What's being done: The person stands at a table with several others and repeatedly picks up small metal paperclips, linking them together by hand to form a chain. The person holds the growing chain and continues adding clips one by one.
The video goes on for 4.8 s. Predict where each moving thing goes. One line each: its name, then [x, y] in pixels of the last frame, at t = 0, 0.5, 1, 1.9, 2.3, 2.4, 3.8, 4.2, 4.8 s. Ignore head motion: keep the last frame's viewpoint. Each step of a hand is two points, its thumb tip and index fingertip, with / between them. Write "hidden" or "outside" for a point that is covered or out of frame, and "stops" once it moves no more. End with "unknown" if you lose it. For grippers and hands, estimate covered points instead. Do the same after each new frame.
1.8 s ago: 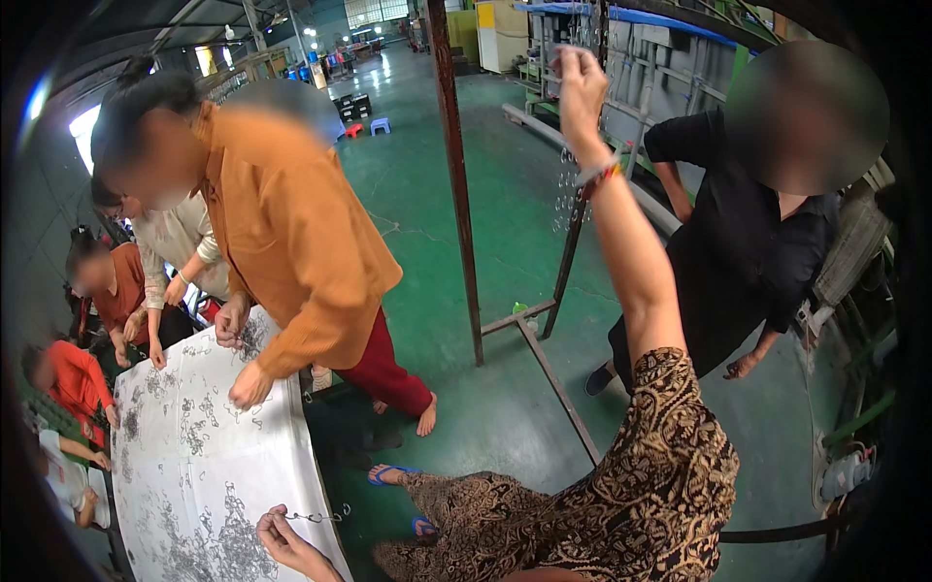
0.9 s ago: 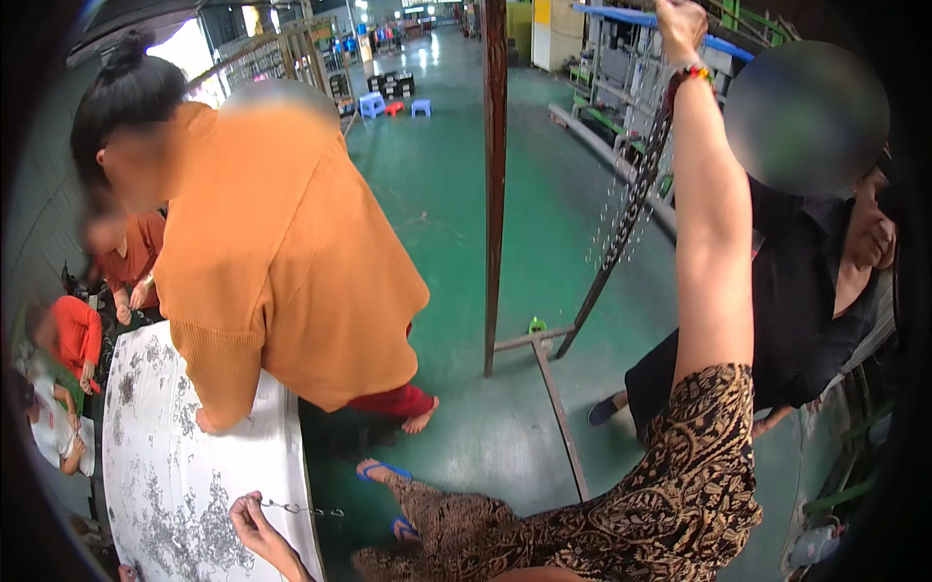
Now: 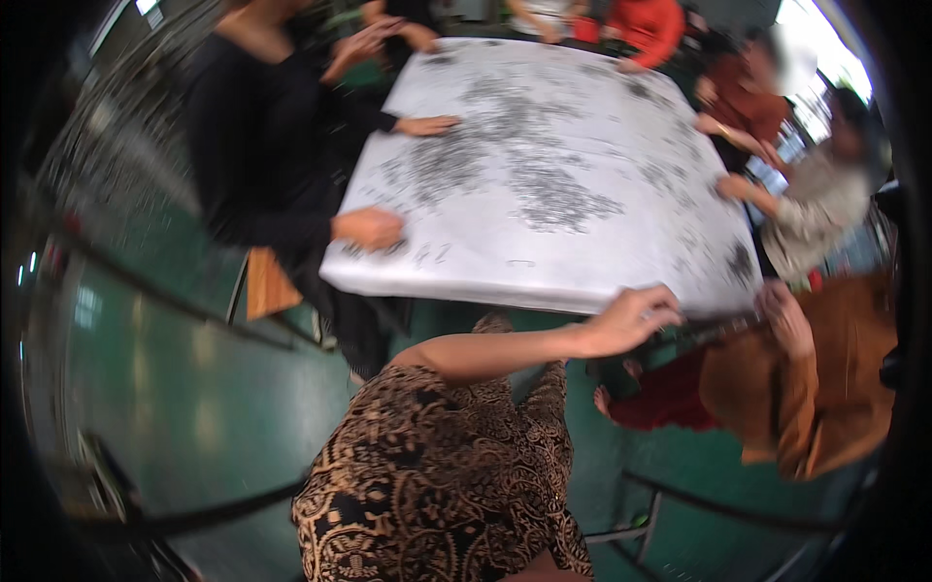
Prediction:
left hand: [673, 320]/[672, 318] [593, 378]/[594, 373] [581, 382]/[584, 378] [569, 394]/[575, 391] [553, 362]/[558, 358] [555, 361]/[559, 356] [631, 326]/[641, 324] [658, 350]/[660, 345] [602, 354]/[603, 352]

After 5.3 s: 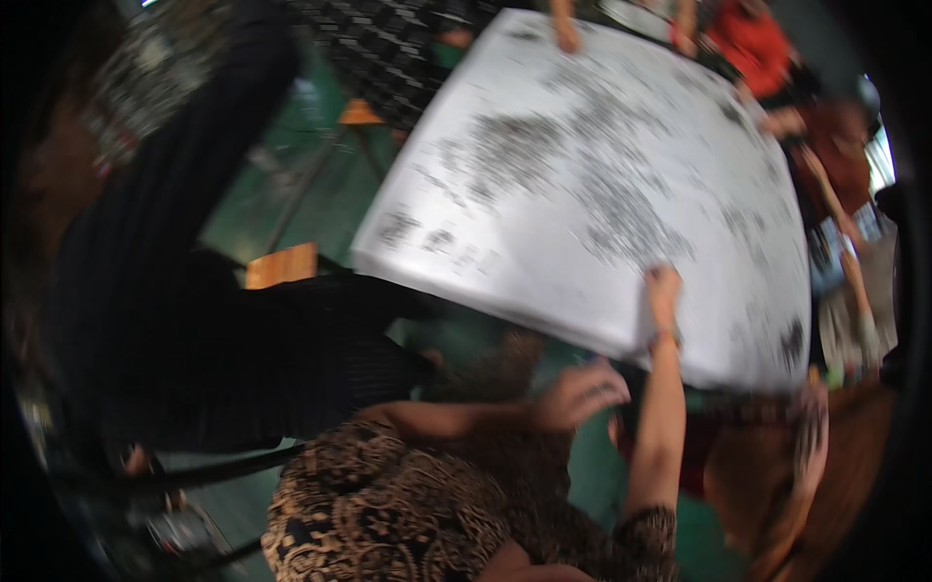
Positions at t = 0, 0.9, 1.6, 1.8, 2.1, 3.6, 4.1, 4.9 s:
growing metal clip chain: hidden [650, 399] [630, 394] [621, 386] [628, 387] [596, 377] hidden hidden
left hand: [614, 398]/[618, 395] [641, 394]/[645, 387] [623, 393]/[626, 385] [613, 376]/[622, 367] [561, 182]/[565, 178] [612, 389]/[617, 380] [608, 391]/[615, 385] [623, 405]/[627, 399]
right hand: [647, 279]/[650, 272] [656, 407]/[672, 399] [644, 397]/[656, 395] [640, 394]/[653, 395] [637, 389]/[648, 392] [646, 266]/[646, 256] [639, 274]/[636, 264] [671, 365]/[665, 364]

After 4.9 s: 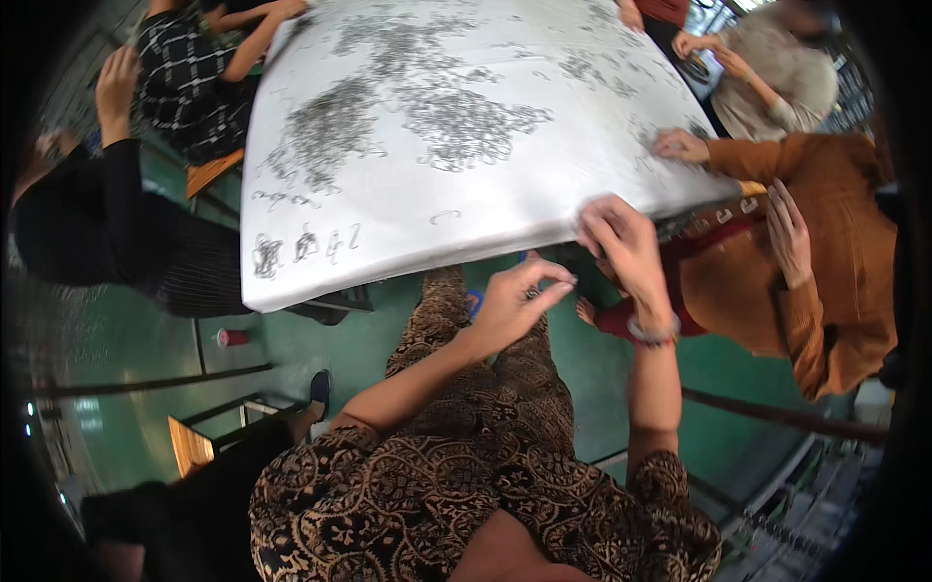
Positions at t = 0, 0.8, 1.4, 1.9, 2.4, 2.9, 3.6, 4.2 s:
growing metal clip chain: hidden [548, 280] [551, 273] [580, 287] [554, 280] [530, 274] [570, 261] [536, 288]
left hand: [564, 288]/[565, 280] [498, 233]/[500, 206] [415, 173]/[415, 171] [576, 282]/[575, 274] [550, 272]/[550, 263] [543, 274]/[546, 267] [558, 269]/[560, 256] [448, 127]/[449, 124]
right hand: [588, 222]/[582, 225] [592, 259]/[594, 258] [584, 257]/[583, 250] [587, 285]/[588, 274] [574, 221]/[578, 198] [507, 163]/[504, 148] [582, 259]/[595, 249] [579, 283]/[595, 279]

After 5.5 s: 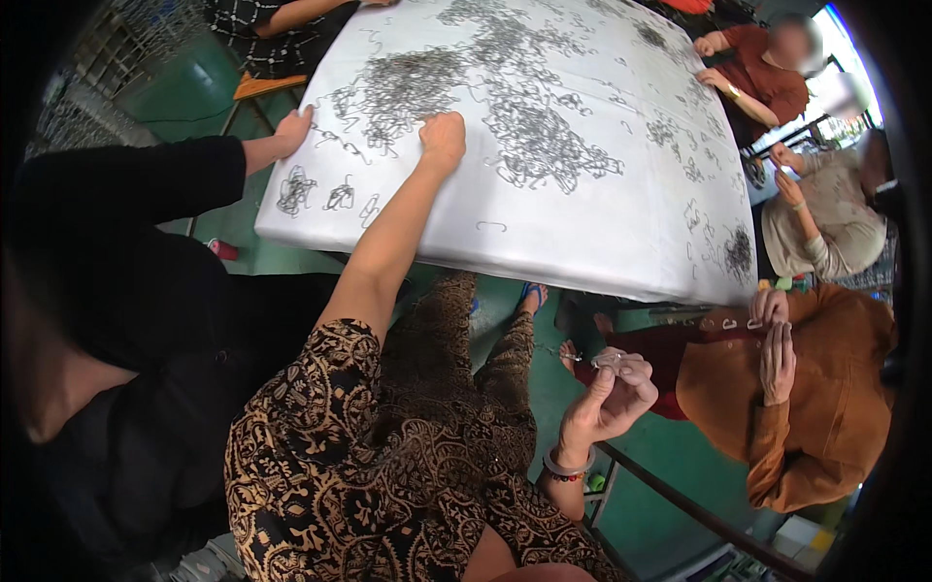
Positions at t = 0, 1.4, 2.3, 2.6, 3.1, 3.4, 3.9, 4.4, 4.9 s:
growing metal clip chain: [574, 356] hidden [585, 351] [580, 351] [615, 338] [581, 317] [584, 324] [591, 315] [601, 302]
left hand: [462, 134]/[451, 132] [601, 344]/[606, 335] [602, 363]/[605, 353] [602, 361]/[605, 353] [600, 345]/[602, 332] [516, 237]/[519, 220] [366, 151]/[361, 155] [521, 190]/[528, 188] [607, 308]/[605, 298]
right hand: [606, 366]/[621, 372] [629, 294]/[632, 280] [584, 183]/[583, 171] [638, 272]/[636, 265] [628, 341]/[659, 317] [629, 331]/[658, 309] [622, 331]/[648, 308] [619, 313]/[648, 294] [606, 314]/[635, 298]

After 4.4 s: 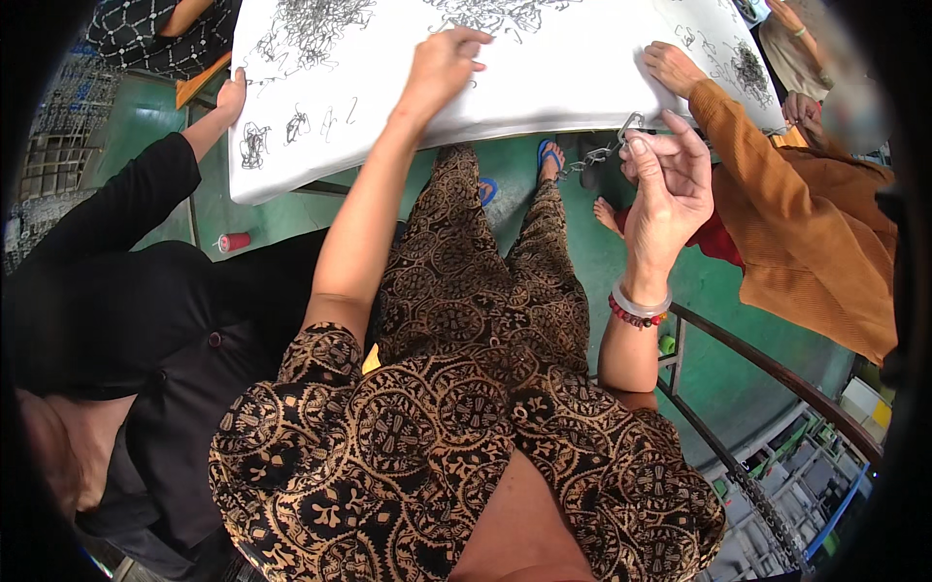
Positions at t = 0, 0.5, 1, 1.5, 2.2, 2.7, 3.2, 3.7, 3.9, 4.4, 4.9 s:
growing metal clip chain: [600, 153] [607, 135] hidden hidden [644, 161] [597, 182] [584, 197] [585, 209] [587, 214] [561, 200] [617, 150]
left hand: [474, 42]/[483, 39] [615, 139]/[609, 127] [615, 178]/[617, 169] [617, 189]/[618, 179] [626, 175]/[632, 157] [326, 45]/[322, 44] [287, 33]/[290, 26] [276, 135]/[279, 137] [280, 123]/[280, 122] [318, 64]/[321, 59] [627, 82]/[634, 67]
right hand: [633, 144]/[664, 114] [619, 149]/[650, 125] [605, 89]/[599, 91] [552, 45]/[548, 44] [675, 148]/[677, 142] [653, 169]/[650, 151] [653, 173]/[646, 159] [667, 184]/[678, 166] [656, 199]/[666, 197] [665, 172]/[672, 167] [678, 124]/[683, 99]

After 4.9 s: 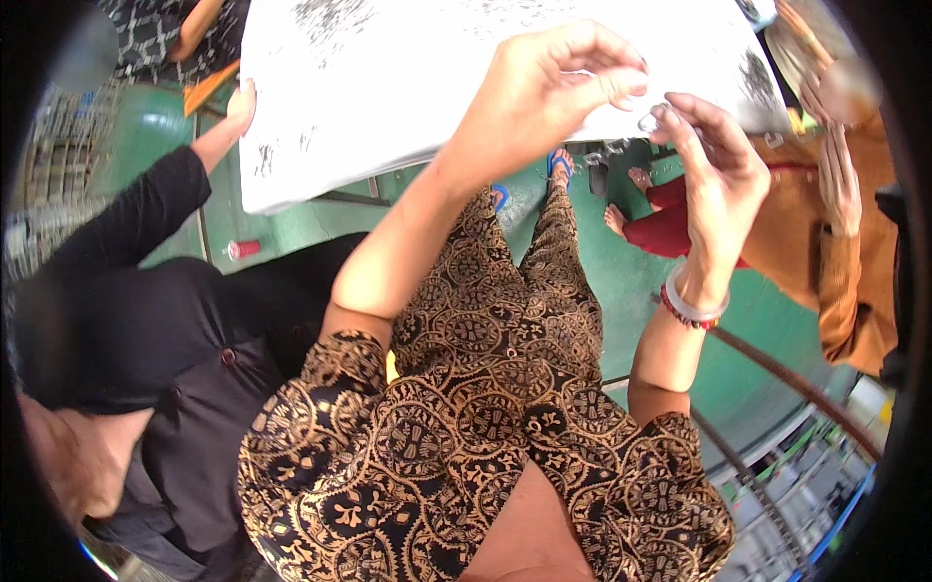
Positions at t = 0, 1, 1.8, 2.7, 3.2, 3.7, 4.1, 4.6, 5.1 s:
growing metal clip chain: [615, 145] [584, 74] [238, 188] [259, 295] [250, 307] [253, 289] [265, 281] [219, 284] [178, 287]
right hand: [668, 116]/[670, 94] [789, 215]/[795, 185] [704, 147]/[698, 110] [506, 60]/[517, 98] [505, 56]/[516, 94] [503, 56]/[516, 91] [503, 55]/[515, 91] [499, 75]/[512, 111] [499, 79]/[503, 107]

